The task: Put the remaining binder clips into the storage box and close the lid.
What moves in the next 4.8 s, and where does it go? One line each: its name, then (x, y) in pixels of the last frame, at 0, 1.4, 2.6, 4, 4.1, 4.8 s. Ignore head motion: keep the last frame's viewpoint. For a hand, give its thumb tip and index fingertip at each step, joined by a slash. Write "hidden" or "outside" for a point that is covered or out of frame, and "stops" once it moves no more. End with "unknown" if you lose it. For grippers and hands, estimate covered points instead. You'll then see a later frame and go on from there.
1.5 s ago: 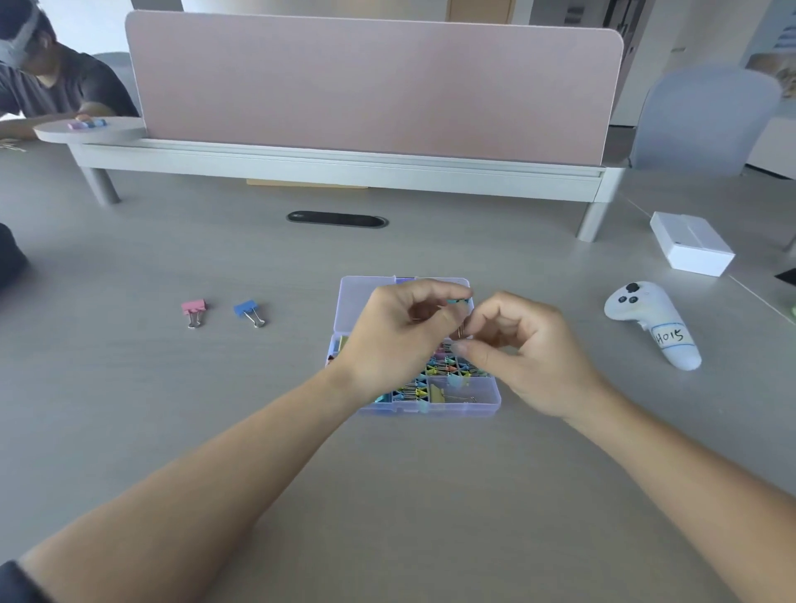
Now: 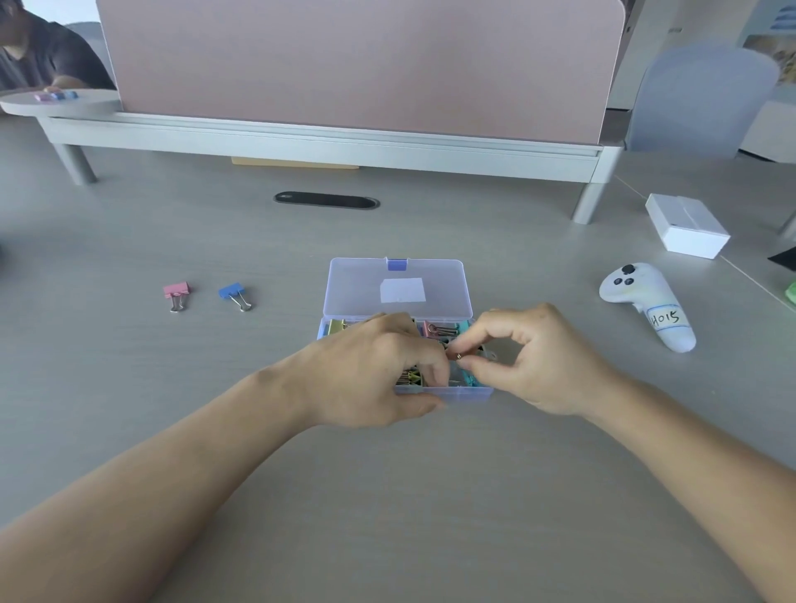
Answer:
blue binder clip: (234, 295) (234, 295) (442, 348) hidden hidden hidden
left hand: (439, 401)/(438, 387) (363, 301)/(370, 303) (434, 356)/(447, 343) (438, 401)/(454, 378) (439, 402)/(455, 380) (441, 400)/(450, 384)
right hand: (463, 360)/(451, 355) (485, 367)/(449, 378) (463, 352)/(461, 343) (482, 378)/(465, 388) (494, 377)/(465, 388) (499, 376)/(462, 388)

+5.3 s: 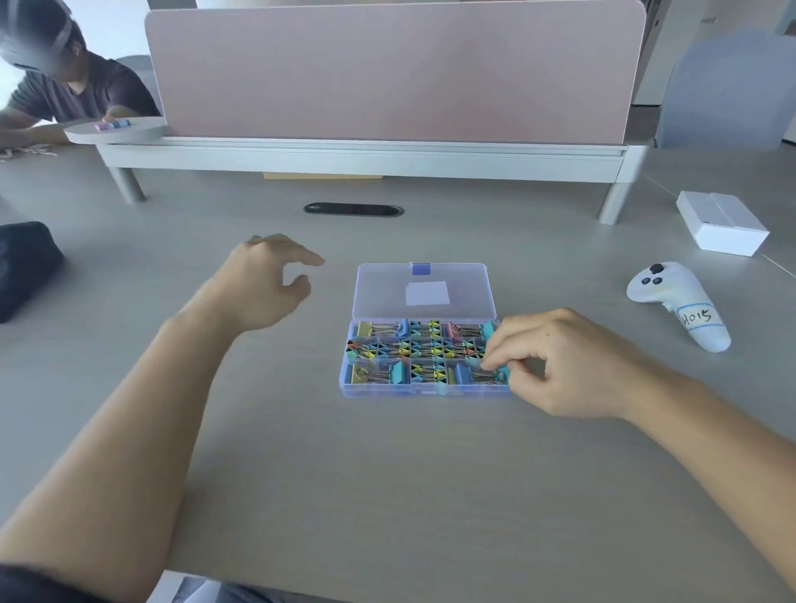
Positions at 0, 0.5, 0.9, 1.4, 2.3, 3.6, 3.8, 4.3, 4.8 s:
pink binder clip: hidden hidden hidden (299, 298) (467, 329) (489, 360) (490, 366) (490, 369) (496, 374)
left hand: (302, 278)/(317, 261) (237, 297)/(256, 284) (264, 294)/(289, 280) (302, 305)/(316, 272) (468, 339)/(480, 268) (457, 369)/(464, 366) (463, 372)/(471, 375) (461, 380)/(467, 383) (416, 325)/(417, 328)
right hand: (515, 363)/(485, 374) (511, 355)/(480, 366) (512, 351)/(481, 359) (511, 349)/(481, 356) (481, 340)/(474, 327) (490, 377)/(493, 374) (491, 383)/(494, 377) (495, 385)/(494, 383) (502, 353)/(498, 347)

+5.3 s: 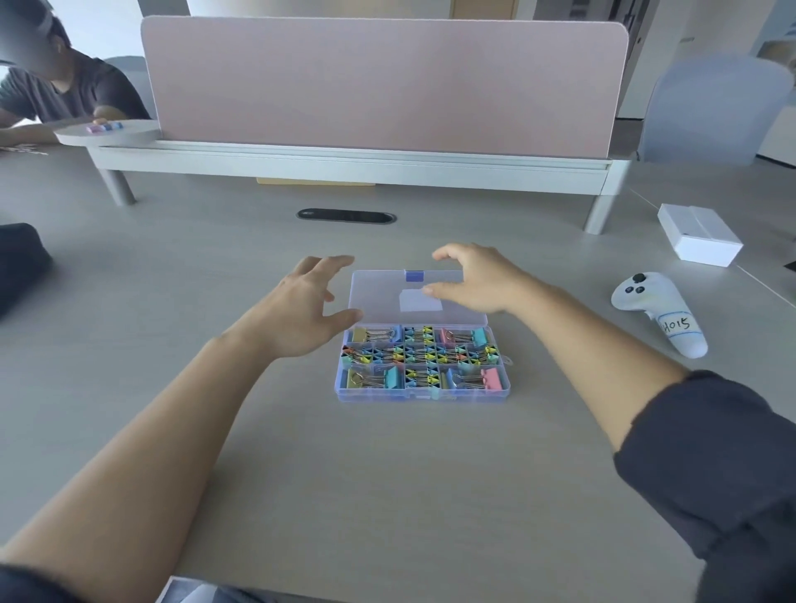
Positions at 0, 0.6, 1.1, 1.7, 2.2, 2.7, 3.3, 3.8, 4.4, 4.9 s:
translucent purple storage box: (422, 343) (415, 335) (398, 347) (403, 362) (405, 362) (421, 317) (428, 314) (432, 311) stops
left hand: (361, 310)/(353, 252) (340, 294)/(329, 239) (371, 258)/(393, 278) (396, 331)/(370, 358) (394, 344)/(370, 372) (414, 334)/(417, 306) (427, 337)/(411, 306) (431, 336)/(417, 311) (430, 332)/(408, 310) (429, 334)/(420, 312)
right hand: (423, 286)/(433, 256) (402, 243)/(417, 247) (419, 291)/(426, 282) (427, 379)/(437, 384) (432, 389)/(439, 394) (445, 340)/(456, 342) (443, 344)/(447, 300) (444, 340)/(437, 308) (448, 341)/(440, 322) (451, 332)/(440, 312)

